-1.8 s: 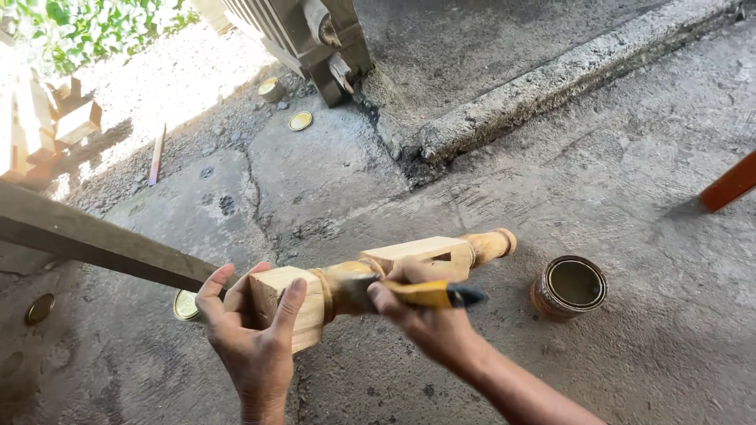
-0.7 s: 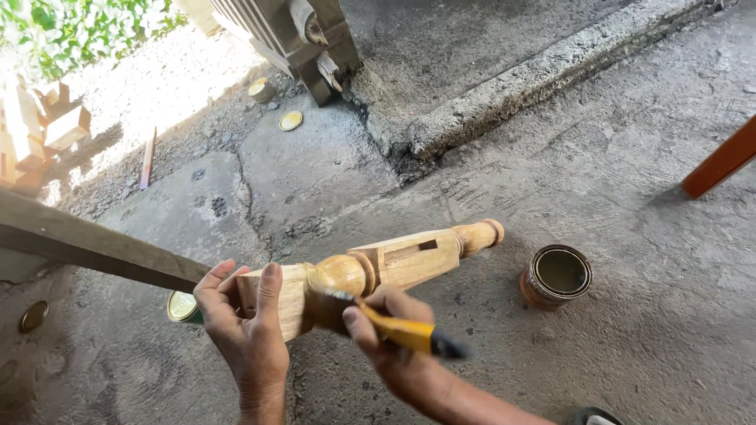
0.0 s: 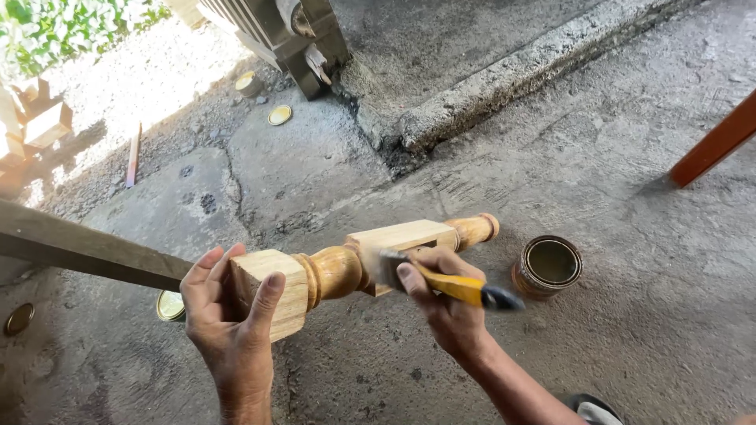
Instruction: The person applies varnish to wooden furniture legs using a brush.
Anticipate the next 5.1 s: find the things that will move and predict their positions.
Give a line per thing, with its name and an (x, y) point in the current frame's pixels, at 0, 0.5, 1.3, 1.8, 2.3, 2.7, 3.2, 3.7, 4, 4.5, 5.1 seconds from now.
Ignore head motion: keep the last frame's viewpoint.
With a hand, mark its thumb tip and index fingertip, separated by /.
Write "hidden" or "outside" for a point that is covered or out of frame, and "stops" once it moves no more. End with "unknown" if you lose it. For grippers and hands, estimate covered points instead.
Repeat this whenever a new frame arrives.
turned wooden furniture leg: (372, 257) (397, 262) (404, 277) (367, 258) (392, 192) (431, 206) (434, 238) (385, 218) (391, 230) (385, 224) (397, 218)
yellow-handled paintbrush: (437, 281) (463, 276) (499, 259) (439, 275) (491, 105) (483, 186) (491, 196) (539, 260) (533, 275) (536, 275) (559, 249)
left hand: (277, 276)/(219, 253) (308, 326)/(261, 267) (288, 323)/(258, 281) (295, 280)/(231, 248) (369, 191)/(308, 155) (336, 193)/(331, 181) (316, 249)/(314, 247) (262, 226)/(260, 226) (255, 251)/(254, 258) (250, 254)/(248, 255) (266, 249)/(261, 242)
right hand: (400, 274)/(404, 274) (429, 272)/(437, 277) (500, 241)/(489, 233) (447, 263)/(429, 261) (470, 125)/(490, 125) (469, 188)/(471, 190) (473, 208)/(478, 206) (526, 265)/(535, 259) (531, 285)/(529, 275) (526, 284)/(532, 277) (550, 253)/(565, 254)

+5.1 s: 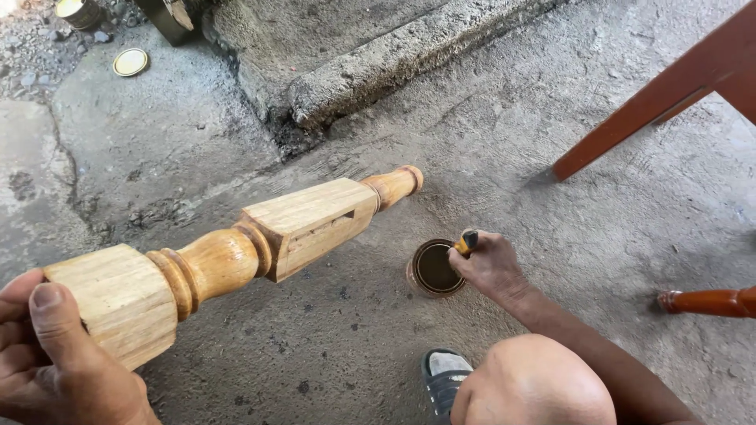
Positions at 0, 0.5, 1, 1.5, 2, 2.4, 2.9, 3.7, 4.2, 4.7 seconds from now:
turned wooden furniture leg: (274, 236) (273, 239) (278, 246) (301, 240) (299, 257) (300, 250) (290, 232) (295, 227) (295, 233) (283, 220)
yellow-handled paintbrush: (462, 247) (465, 247) (466, 265) (479, 183) (381, 200) (371, 201) (327, 224) (344, 205) (363, 197) (350, 222)
left hand: (55, 309)/(53, 293) (63, 301)/(50, 290) (87, 286)/(84, 279) (116, 304)/(88, 270) (162, 311)/(134, 271) (144, 298)/(119, 269) (136, 283)/(113, 261) (150, 311)/(93, 241) (157, 283)/(106, 248) (150, 267)/(104, 245)
right hand: (453, 251)/(467, 252) (461, 251)/(472, 255) (460, 264)/(466, 258) (465, 186)/(460, 187) (362, 206)/(357, 206) (338, 211)/(339, 209) (300, 235)/(298, 222) (321, 215)/(325, 208) (334, 205)/(338, 199) (320, 236)/(325, 228)

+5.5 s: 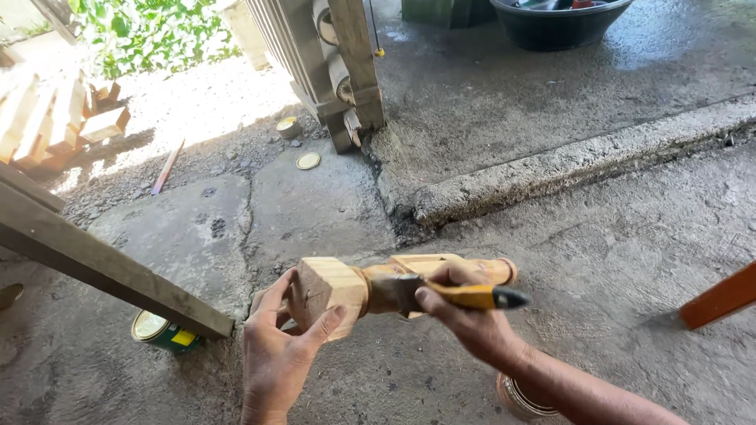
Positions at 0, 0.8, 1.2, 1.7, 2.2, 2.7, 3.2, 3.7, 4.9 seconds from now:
turned wooden furniture leg: (402, 279) (402, 288) (398, 276) (400, 282) (405, 275) (413, 283) (421, 276) (436, 290) (408, 277)
yellow-handled paintbrush: (446, 295) (453, 281) (441, 310) (450, 286) (442, 310) (440, 262) (459, 276) (438, 254) (450, 294)
left hand: (344, 306)/(295, 268) (325, 297)/(296, 276) (347, 313)/(300, 283) (332, 298)/(286, 290) (337, 295)/(288, 290) (366, 313)/(307, 273) (380, 326)/(323, 269) (404, 353)/(356, 276) (356, 296)/(289, 265)
right hand: (425, 292)/(429, 291) (433, 280)/(438, 278) (419, 308)/(424, 306) (428, 282)/(434, 279) (421, 311)/(433, 317) (426, 265)/(441, 268) (448, 286)/(466, 287) (426, 259)/(443, 262) (433, 300)/(444, 301)

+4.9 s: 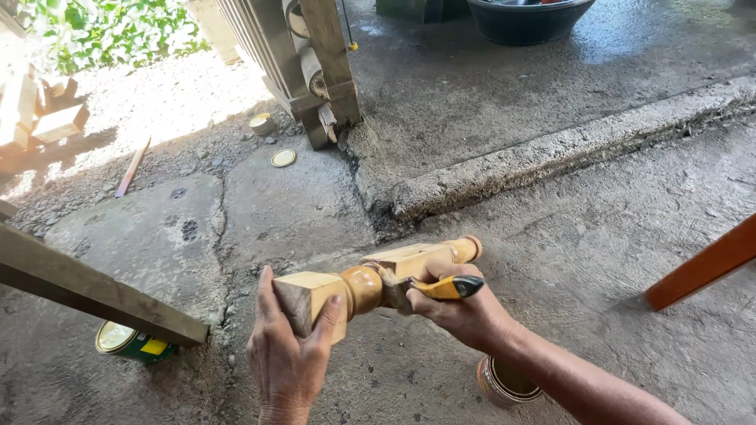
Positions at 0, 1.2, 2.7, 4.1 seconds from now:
turned wooden furniture leg: (387, 274) (398, 263) (386, 255) (376, 263)
yellow-handled paintbrush: (430, 289) (458, 259) (418, 282) (417, 280)
left hand: (334, 296)/(263, 268) (345, 312)/(281, 279) (336, 313)/(290, 279) (323, 304)/(264, 280)
right hand: (413, 296)/(424, 296) (436, 269)/(444, 268) (398, 283)/(402, 282) (401, 279)/(406, 279)

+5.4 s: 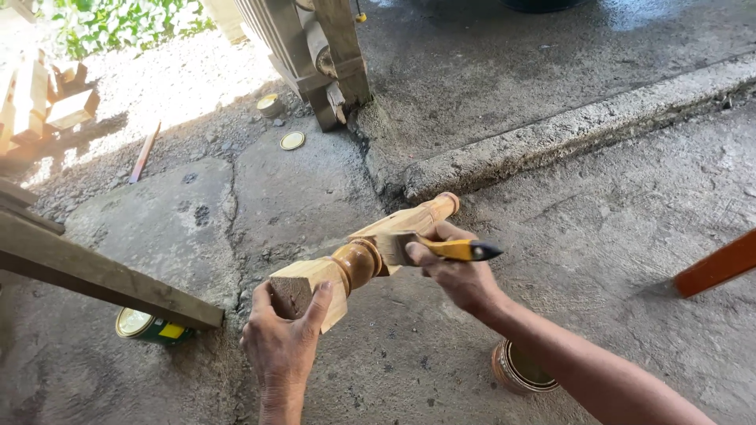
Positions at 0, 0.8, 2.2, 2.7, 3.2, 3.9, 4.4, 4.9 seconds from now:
turned wooden furniture leg: (378, 243) (378, 244) (393, 250) (373, 261) (375, 263) (379, 256) (376, 253) (369, 258)
yellow-handled paintbrush: (435, 249) (399, 284) (422, 257) (384, 268) (368, 277) (383, 264) (391, 274) (383, 292)
left hand: (328, 288)/(281, 288) (314, 288)/(280, 300) (331, 351)/(312, 278) (295, 370)/(282, 311) (296, 368)/(284, 314) (310, 359)/(275, 304) (299, 322)/(272, 305) (269, 318)/(284, 318)
right hand: (411, 252)/(418, 260) (377, 287)/(385, 290) (406, 263)/(407, 269) (374, 269)/(372, 277) (360, 279)/(359, 288) (369, 274)/(371, 281) (372, 282)/(375, 283) (371, 297)/(374, 293)

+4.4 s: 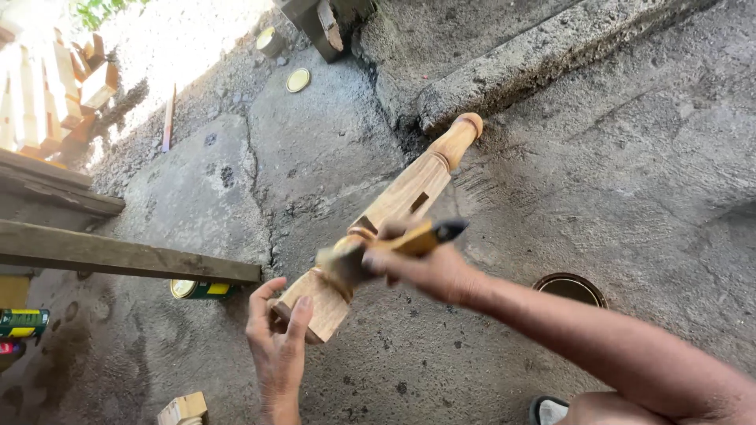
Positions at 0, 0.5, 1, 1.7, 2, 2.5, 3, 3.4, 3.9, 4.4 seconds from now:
turned wooden furniture leg: (385, 216) (383, 218) (375, 218) (378, 224) (384, 220) (385, 220) (392, 221) (400, 232) (375, 255) (138, 324)
yellow-handled paintbrush: (392, 249) (387, 268) (412, 239) (398, 293) (407, 288) (383, 271) (410, 234) (463, 221) (468, 241) (506, 232)
left hand: (306, 302)/(282, 282) (282, 294)/(305, 286) (280, 297)/(298, 291) (305, 305)/(313, 297) (300, 298)/(331, 303) (306, 298)/(330, 300) (326, 304)/(316, 294) (328, 304)/(335, 294) (290, 322)/(304, 314) outside
right hand: (369, 262)/(376, 260) (373, 275)/(378, 269) (395, 250)/(401, 250) (385, 296)/(395, 290) (381, 293)/(390, 286) (371, 278)/(378, 273) (394, 244)/(405, 244) (445, 227)/(452, 227) (460, 249)/(473, 242) (492, 236)/(500, 238)

